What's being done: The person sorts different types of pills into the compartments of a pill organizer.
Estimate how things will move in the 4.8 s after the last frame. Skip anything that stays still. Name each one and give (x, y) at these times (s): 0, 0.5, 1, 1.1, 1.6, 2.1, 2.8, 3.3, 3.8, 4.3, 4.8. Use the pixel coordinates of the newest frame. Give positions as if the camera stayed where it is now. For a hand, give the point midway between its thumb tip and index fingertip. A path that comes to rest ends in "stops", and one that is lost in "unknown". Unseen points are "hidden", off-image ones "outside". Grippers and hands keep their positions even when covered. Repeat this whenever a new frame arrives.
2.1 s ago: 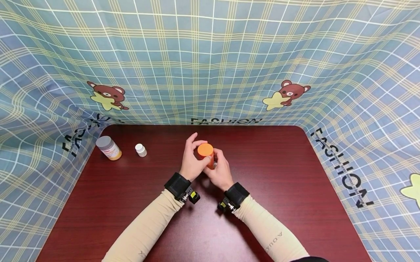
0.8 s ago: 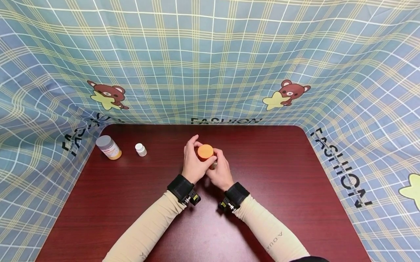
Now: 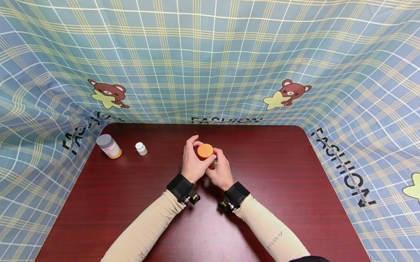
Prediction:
orange pill bottle: (206, 159) (208, 164) (205, 158) (204, 158) (199, 155) (183, 154) (168, 149) (163, 149) stops
orange bottle cap: (205, 151) (204, 152) (205, 149) (205, 149) (198, 146) (181, 143) (164, 140) (158, 140) stops
left hand: (207, 146) (208, 150) (204, 152) (204, 153) (199, 150) (182, 147) (164, 142) (159, 143) (157, 142) (177, 138) (200, 149)
right hand: (208, 158) (204, 161) (205, 158) (205, 158) (206, 158) (214, 163) (214, 168) stops

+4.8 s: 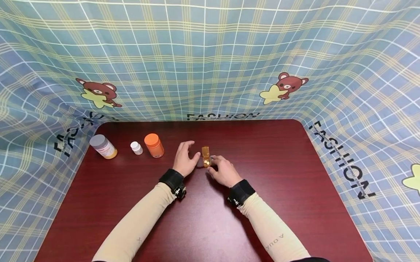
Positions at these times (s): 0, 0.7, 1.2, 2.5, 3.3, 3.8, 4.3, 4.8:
left hand: (197, 147) (201, 150) (204, 150) (209, 167) (207, 170) (207, 169) (206, 168) (200, 165)

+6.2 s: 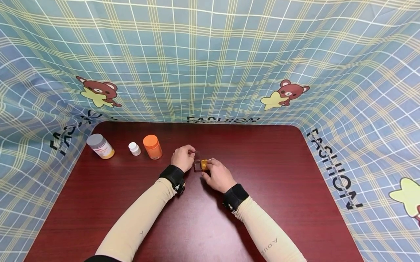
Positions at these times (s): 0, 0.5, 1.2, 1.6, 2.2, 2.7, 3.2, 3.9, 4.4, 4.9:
gray pill bottle with white label: (103, 148) (103, 148) (103, 148) (103, 148) (103, 148) (103, 148) (104, 149) (105, 148) (107, 137) (129, 125)
gray bottle cap with orange inside: (94, 140) (94, 140) (94, 140) (94, 140) (94, 140) (94, 140) (95, 142) (95, 142) (97, 129) (118, 115)
left hand: (194, 153) (194, 158) (192, 159) (181, 157) (114, 138) (90, 137) (92, 141) (99, 145) (103, 132) (125, 119)

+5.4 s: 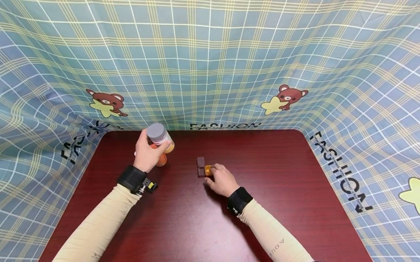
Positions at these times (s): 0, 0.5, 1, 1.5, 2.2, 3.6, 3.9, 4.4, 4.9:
gray pill bottle with white label: (164, 141) (186, 151) (201, 161) (209, 166) stops
gray bottle cap with orange inside: (156, 131) (180, 141) (197, 152) (205, 156) stops
left hand: (162, 135) (185, 144) (202, 156) (206, 156) (205, 157) (203, 155) (201, 153) (203, 154) (203, 156)
right hand: (208, 177) (203, 167) (202, 162) (204, 164) (204, 166) stops

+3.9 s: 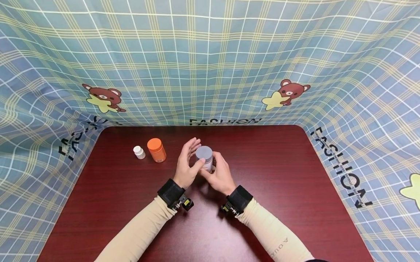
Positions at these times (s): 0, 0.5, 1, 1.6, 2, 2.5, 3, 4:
gray bottle cap with orange inside: (204, 152) (203, 154) (204, 153) (188, 145) (173, 149) (170, 163) (167, 169) (165, 172)
left hand: (200, 149) (203, 151) (202, 153) (186, 148) (175, 149) (171, 160) (168, 166) (166, 171)
right hand: (203, 163) (202, 164) (203, 164) (203, 164) (206, 164) (211, 166) stops

